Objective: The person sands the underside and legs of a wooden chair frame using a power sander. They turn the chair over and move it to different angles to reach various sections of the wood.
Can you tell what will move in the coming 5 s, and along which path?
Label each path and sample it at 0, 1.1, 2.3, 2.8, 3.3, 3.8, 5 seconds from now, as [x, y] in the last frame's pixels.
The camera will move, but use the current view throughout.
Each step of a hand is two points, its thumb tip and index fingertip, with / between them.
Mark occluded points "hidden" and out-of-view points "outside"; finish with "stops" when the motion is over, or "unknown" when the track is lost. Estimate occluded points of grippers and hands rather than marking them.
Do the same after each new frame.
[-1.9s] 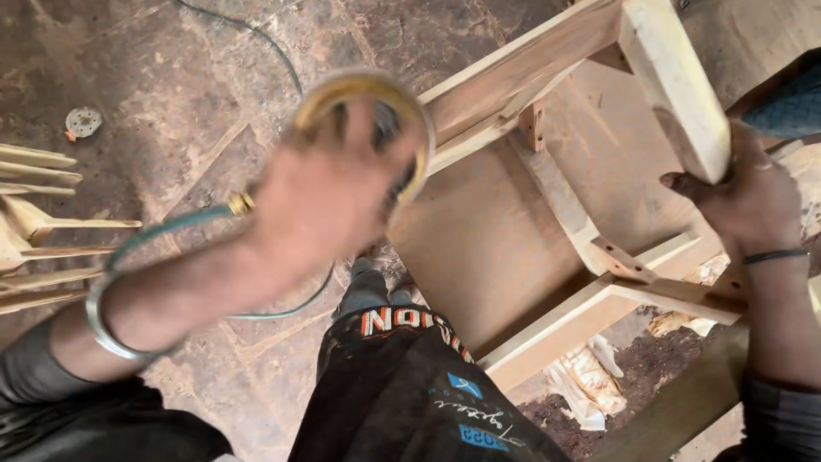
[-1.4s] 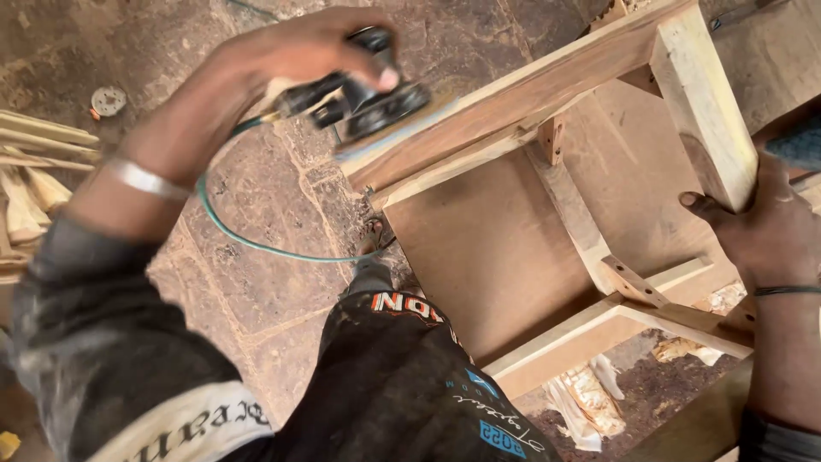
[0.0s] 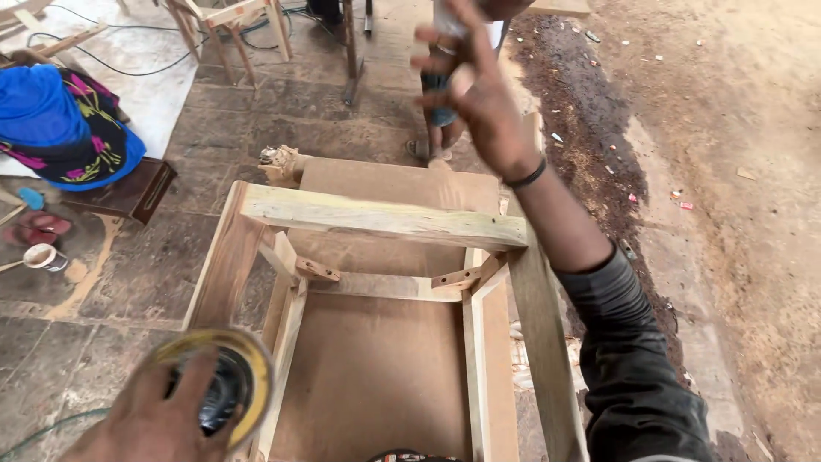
black and yellow orbital sander with green hose: [209, 389] [191, 382] [182, 392] [191, 382] [193, 372] [197, 368] [192, 377]
left hand: [218, 432]/[196, 344] [206, 393]/[152, 340] [203, 409]/[151, 353] [209, 396]/[152, 338] [216, 394]/[157, 328] [222, 388]/[160, 328] [223, 394]/[161, 335]
right hand: [463, 100]/[458, 22] [368, 333]/[343, 300] [377, 260]/[369, 204] [378, 256]/[366, 197] [328, 446]/[252, 423] [354, 299]/[340, 270] [381, 245]/[366, 192]

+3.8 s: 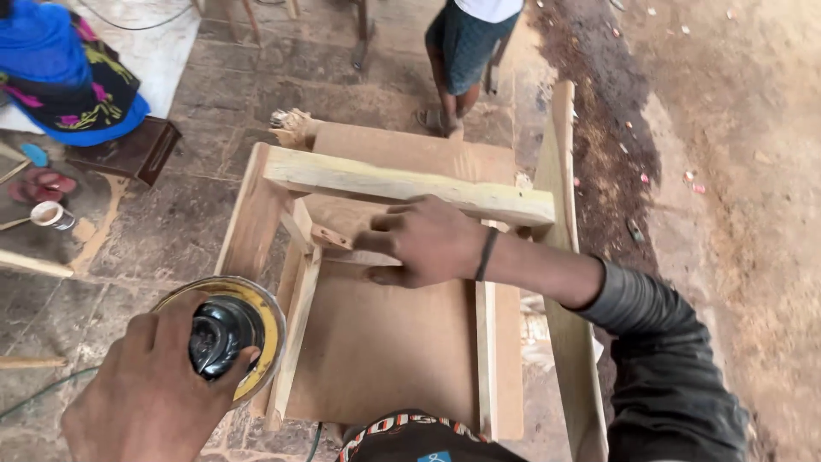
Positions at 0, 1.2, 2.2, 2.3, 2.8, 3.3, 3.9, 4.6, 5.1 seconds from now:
black and yellow orbital sander with green hose: [222, 338] [218, 345] [217, 345] [217, 347] [214, 347] [218, 347] [212, 343] [189, 340] [232, 331]
left hand: [247, 357]/[185, 298] [248, 363]/[187, 304] [244, 366]/[182, 307] [243, 366]/[181, 307] [238, 368]/[173, 312] [239, 366]/[156, 325] [242, 360]/[163, 295] [231, 361]/[183, 315] [261, 344]/[267, 295]
right hand: [375, 273]/[360, 243] [399, 220]/[384, 166] [399, 222]/[384, 166] [399, 223]/[384, 166] [396, 224]/[384, 166] [377, 247]/[353, 170] [350, 328]/[293, 309] [388, 230]/[363, 164] [401, 223]/[384, 162]

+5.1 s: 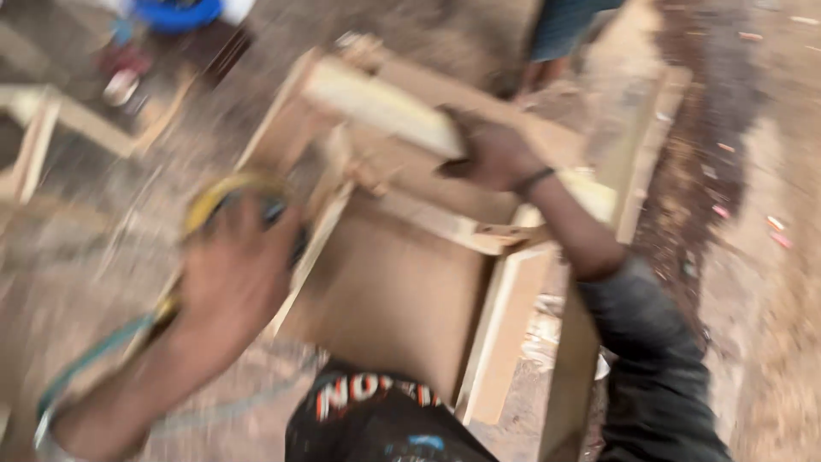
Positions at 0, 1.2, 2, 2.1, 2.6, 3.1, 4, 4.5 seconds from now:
black and yellow orbital sander with green hose: [246, 228] [258, 179] [292, 83] [289, 92] [340, 84] [353, 83] [300, 74] [297, 102]
left hand: [272, 250]/[288, 204] [268, 188]/[246, 134] [296, 78]/[284, 46] [295, 73]/[295, 66] [353, 66]/outside [362, 70]/outside [312, 70]/[300, 52] [300, 103]/[310, 52]
right hand: [441, 173]/[441, 103] [459, 182]/[457, 112] [456, 187]/[458, 122] [456, 189]/[457, 124] [468, 187]/[469, 120] [468, 184]/[468, 116] [463, 185]/[463, 119] [463, 182]/[459, 117]

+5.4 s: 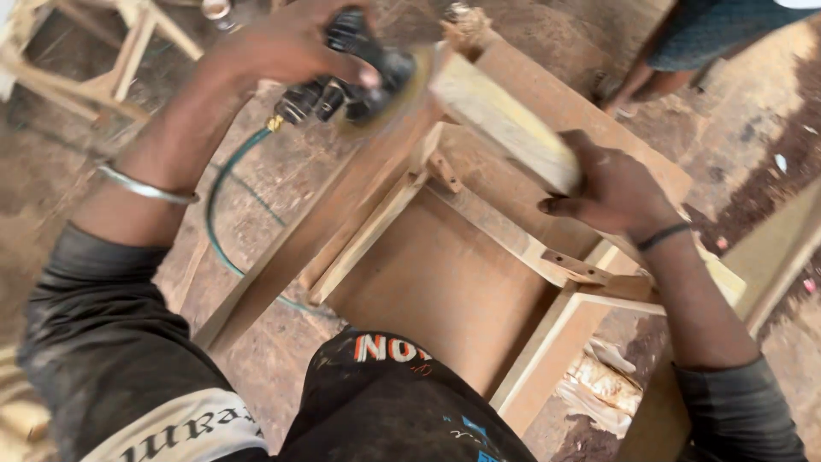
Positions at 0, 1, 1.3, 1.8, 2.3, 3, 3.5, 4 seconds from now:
black and yellow orbital sander with green hose: [369, 77] [219, 225] [228, 312] [242, 286] [388, 305] [483, 278] [540, 296] outside
left hand: [369, 83]/[370, 27] [219, 243]/[228, 186] [255, 339]/[288, 283] [222, 284]/[248, 239] [385, 312]/[375, 276] [446, 299]/[446, 287] [410, 147]/[412, 139] [663, 195]/[723, 144]
right hand: [545, 205]/[562, 133] [550, 168]/[572, 114] [555, 171]/[575, 125] [556, 165]/[580, 110] [522, 183]/[534, 156] [462, 305]/[518, 280] [525, 304]/[566, 285] outside

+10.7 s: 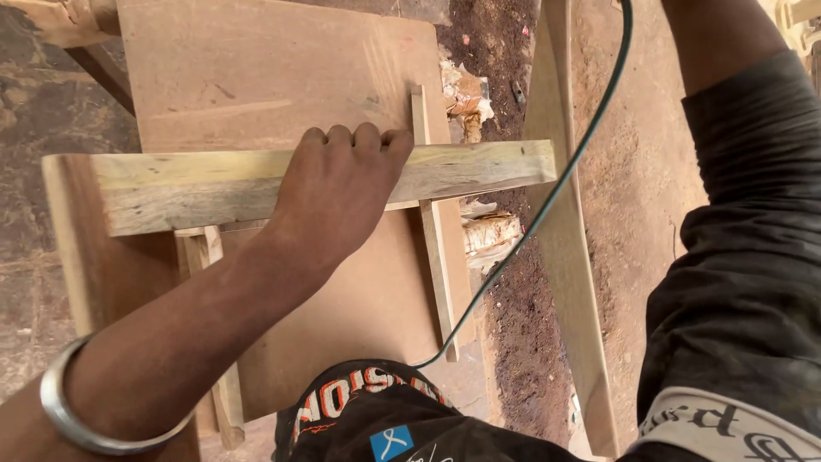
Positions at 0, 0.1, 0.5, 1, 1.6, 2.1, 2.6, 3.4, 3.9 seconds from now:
black and yellow orbital sander with green hose: hidden hidden [593, 33] outside [581, 27] [581, 20] [570, 10] [575, 51] hidden
left hand: [364, 174]/[377, 139] [362, 173]/[377, 140] [354, 185]/[373, 153] [354, 197]/[367, 145] [350, 190]/[369, 151] [354, 181]/[367, 144] [359, 194]/[374, 151] [351, 192]/[366, 146] [350, 206]/[367, 138]

